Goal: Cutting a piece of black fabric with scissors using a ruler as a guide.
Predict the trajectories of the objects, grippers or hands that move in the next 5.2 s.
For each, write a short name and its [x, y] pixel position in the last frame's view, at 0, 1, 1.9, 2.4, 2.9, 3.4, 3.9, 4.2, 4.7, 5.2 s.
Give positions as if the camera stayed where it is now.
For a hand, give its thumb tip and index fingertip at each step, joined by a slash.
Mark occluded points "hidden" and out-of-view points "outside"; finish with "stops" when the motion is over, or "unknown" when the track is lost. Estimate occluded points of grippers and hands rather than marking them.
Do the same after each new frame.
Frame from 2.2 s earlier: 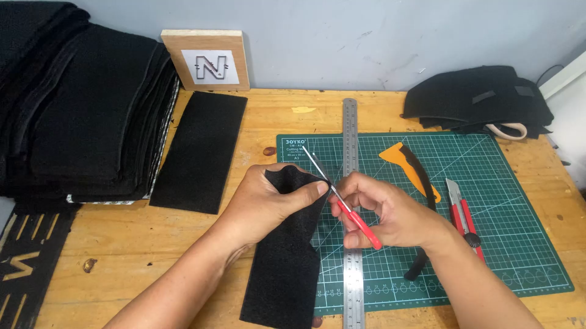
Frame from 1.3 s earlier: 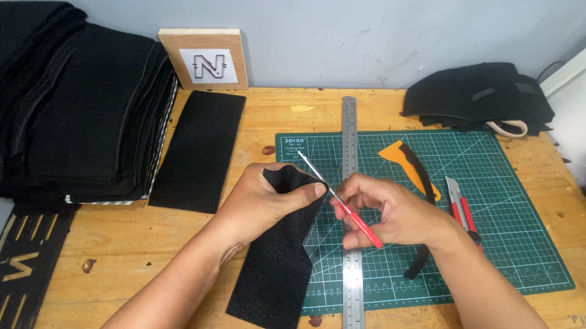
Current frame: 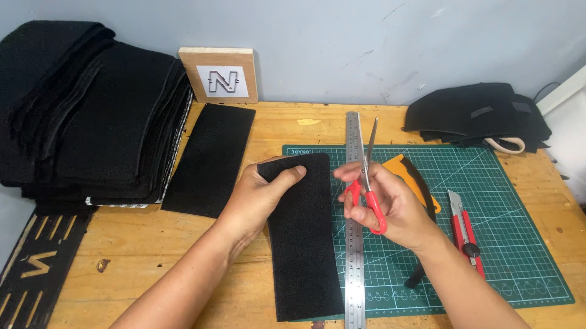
red-handled scissors: [367, 181] [359, 185] [332, 202] [331, 203] [329, 204] [341, 197] [336, 199] stops
black fabric piece with rounded corners: [303, 236] [276, 233] [232, 219] [231, 216] [250, 222] [259, 227] stops
left hand: [303, 170]/[303, 168] [291, 160]/[296, 153] [292, 167]/[298, 165] [299, 170]/[298, 162] [310, 171]/[315, 162] [312, 177]/[320, 177] [316, 182]/[324, 182] stops
right hand: [348, 212]/[343, 180] [343, 214]/[336, 178] [325, 234]/[314, 201] [325, 237]/[312, 205] [325, 239]/[313, 205] [336, 237]/[334, 199] [336, 232]/[334, 201] [336, 229]/[334, 199] stops

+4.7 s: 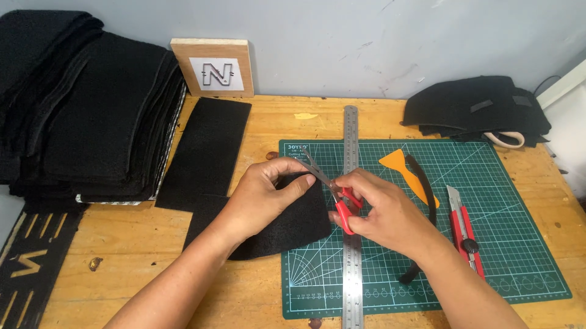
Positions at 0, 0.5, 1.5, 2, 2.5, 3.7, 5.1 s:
red-handled scissors: [334, 192] [333, 193] [330, 199] [330, 199] [331, 202] [334, 208] [359, 188]
black fabric piece with rounded corners: [261, 224] [257, 222] [259, 226] [259, 228] [259, 229] [257, 235] [261, 233]
left hand: [313, 179]/[317, 172] [315, 181]/[317, 175] [315, 181]/[317, 176] [316, 184]/[318, 178] [315, 184]/[316, 177] [315, 199]/[321, 191] [319, 194]/[322, 185]
right hand: [339, 224]/[333, 192] [335, 223]/[329, 192] [327, 232]/[324, 199] [324, 238]/[326, 208] [324, 239]/[327, 209] [335, 249]/[334, 218] [340, 224]/[341, 199]

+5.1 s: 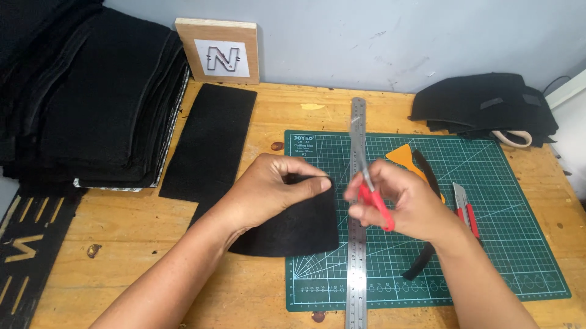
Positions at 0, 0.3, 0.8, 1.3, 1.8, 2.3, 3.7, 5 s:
red-handled scissors: [368, 181] [367, 179] [393, 156] [398, 150] [409, 147] [398, 152] [392, 150] [363, 169]
black fabric piece with rounded corners: [267, 224] [277, 212] [292, 205] [305, 193] [308, 188] [304, 197] [318, 221] [286, 222]
black fabric rectangle: [209, 143] [209, 143] [211, 155] [213, 161] [197, 174] [191, 168] stops
left hand: [328, 186]/[331, 178] [326, 169]/[327, 158] [315, 159]/[316, 147] [314, 166]/[316, 156] [288, 167]/[259, 197] [312, 168]/[312, 145] [298, 144]/[298, 134] [306, 146]/[307, 135]
right hand: [348, 217]/[349, 192] [349, 215]/[347, 187] [360, 180]/[370, 156] [364, 171]/[376, 154] [372, 165]/[386, 150] [363, 177]/[375, 158] [357, 169]/[369, 152] [339, 190]/[349, 176]

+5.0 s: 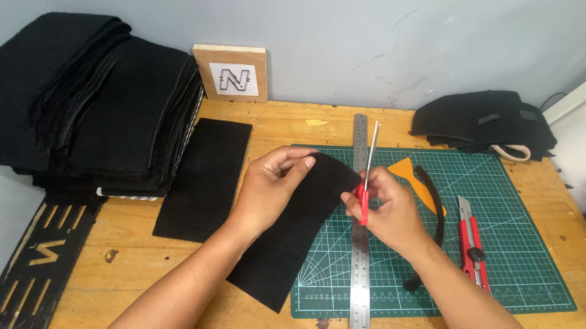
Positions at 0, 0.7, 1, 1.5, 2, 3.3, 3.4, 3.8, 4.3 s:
red-handled scissors: [366, 181] [377, 184] [362, 192] [355, 198] [354, 197] [349, 211] stops
black fabric piece with rounded corners: [293, 230] [283, 232] [281, 234] [286, 230] [287, 231] [289, 244] stops
left hand: [312, 159]/[314, 149] [311, 163]/[319, 161] [323, 174]/[333, 175] [326, 187]/[334, 185] [329, 189]/[339, 187] [326, 192]/[331, 193] stops
right hand: [343, 201]/[353, 188] [358, 214]/[361, 184] [353, 212]/[354, 187] [376, 216]/[350, 190] [376, 214]/[348, 189] [351, 245]/[341, 221] [351, 245]/[341, 220] [355, 239]/[344, 213] [360, 231]/[347, 208]

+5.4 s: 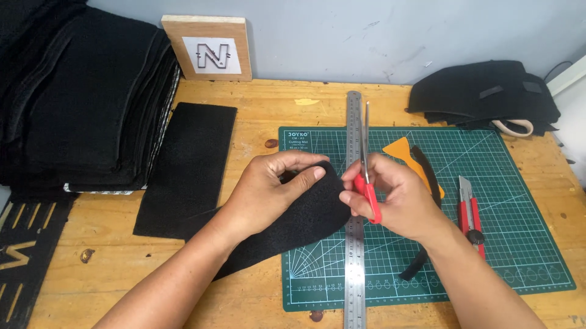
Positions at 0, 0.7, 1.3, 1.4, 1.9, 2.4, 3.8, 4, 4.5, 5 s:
red-handled scissors: [366, 174] [351, 177] [354, 188] [351, 191] [344, 198] stops
black fabric piece with rounded corners: [273, 227] [271, 229] [258, 228] [257, 228] [253, 227] stops
left hand: [322, 171]/[327, 158] [321, 173]/[324, 164] [313, 169]/[314, 166] stops
right hand: [344, 203]/[346, 181] [333, 208]/[333, 190] [340, 224]/[337, 199] [341, 230]/[336, 205] [336, 237]/[332, 213] [334, 238]/[331, 214] [332, 233]/[331, 215] stops

